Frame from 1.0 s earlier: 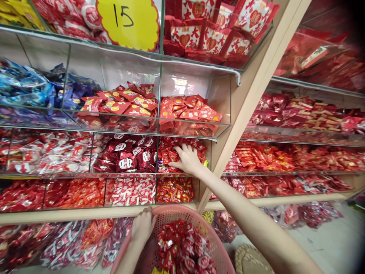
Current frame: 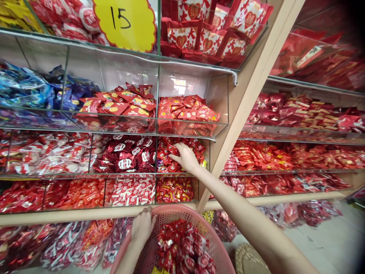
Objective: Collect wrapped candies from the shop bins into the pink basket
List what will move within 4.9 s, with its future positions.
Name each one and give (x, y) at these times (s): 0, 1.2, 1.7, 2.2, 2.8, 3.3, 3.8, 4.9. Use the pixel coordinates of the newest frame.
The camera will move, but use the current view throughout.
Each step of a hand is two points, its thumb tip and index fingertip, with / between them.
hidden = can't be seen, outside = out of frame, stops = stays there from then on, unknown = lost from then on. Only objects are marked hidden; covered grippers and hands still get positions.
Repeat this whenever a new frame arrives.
pink plastic basket: (173, 253) (173, 257) (173, 266) stops
handful of red wrapped candies: hidden (187, 172) (186, 222) (188, 226) (182, 227) (180, 227) (184, 225) hidden
right hand: (170, 155)/(172, 148) (179, 178)/(181, 170) (185, 223)/(185, 225) (188, 228)/(188, 232) (177, 229)/(177, 231) (175, 224)/(176, 221) (185, 220)/(185, 215) (180, 217)/(179, 217)

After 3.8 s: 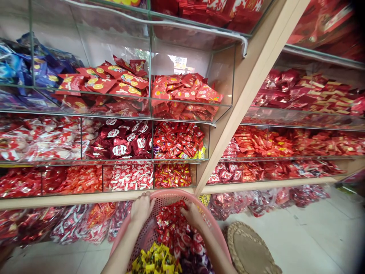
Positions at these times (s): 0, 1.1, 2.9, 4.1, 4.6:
pink plastic basket: (171, 242) (171, 241) (170, 238) (170, 226) (170, 222)

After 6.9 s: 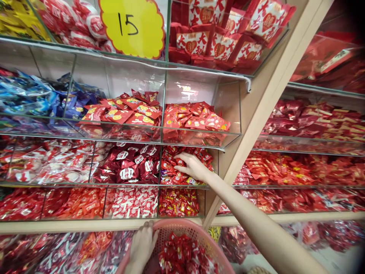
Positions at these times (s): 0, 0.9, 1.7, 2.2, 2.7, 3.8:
pink plastic basket: (175, 263) (175, 264) outside outside stops
handful of red wrapped candies: hidden (186, 152) (193, 270) (194, 271) (195, 271) outside
left hand: (155, 229)/(152, 223) (155, 228)/(152, 222) (160, 229)/(156, 221) outside (189, 241)/(190, 240) outside/(193, 268)
right hand: (175, 167)/(173, 159) (177, 148)/(176, 145) (189, 263)/(188, 245) unknown

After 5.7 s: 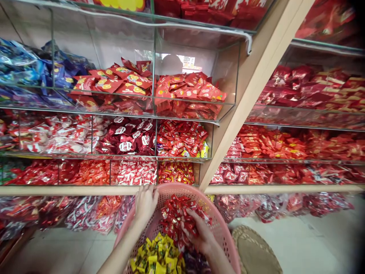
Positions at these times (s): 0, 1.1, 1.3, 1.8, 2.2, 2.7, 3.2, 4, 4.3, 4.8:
pink plastic basket: (176, 236) (173, 233) (173, 234) (172, 232) (173, 233) (174, 233) (173, 234) (173, 233) (173, 231) (172, 227)
handful of red wrapped candies: (190, 225) (185, 206) (188, 210) (183, 207) hidden hidden hidden hidden hidden hidden
left hand: (156, 190)/(157, 190) (150, 194)/(147, 192) stops
right hand: (187, 211)/(186, 212) (183, 196)/(183, 197) (186, 197)/(185, 198) (185, 198)/(185, 198) (185, 196)/(184, 195) (176, 205)/(178, 205) (172, 207)/(172, 207) (184, 199)/(183, 194) unknown

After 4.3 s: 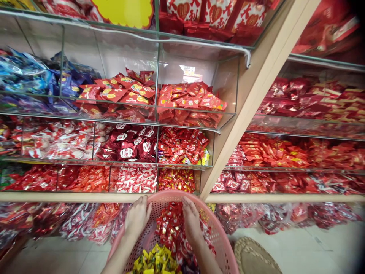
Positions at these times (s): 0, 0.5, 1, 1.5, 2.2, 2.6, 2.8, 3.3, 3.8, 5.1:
pink plastic basket: (173, 244) (172, 239) (172, 234) (172, 233) (172, 228) (172, 228) (172, 229) (172, 228) (172, 226) (170, 240)
handful of red wrapped candies: hidden hidden hidden hidden hidden hidden hidden (166, 140) (176, 141) (193, 215)

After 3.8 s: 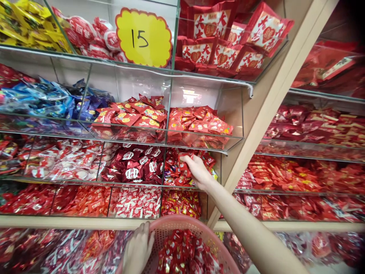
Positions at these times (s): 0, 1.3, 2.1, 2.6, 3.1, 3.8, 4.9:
pink plastic basket: (177, 262) outside outside outside outside outside outside
handful of red wrapped candies: (184, 161) (202, 248) (202, 252) hidden hidden hidden hidden
right hand: (182, 157)/(180, 158) (196, 234)/(198, 239) (198, 239)/(198, 244) unknown

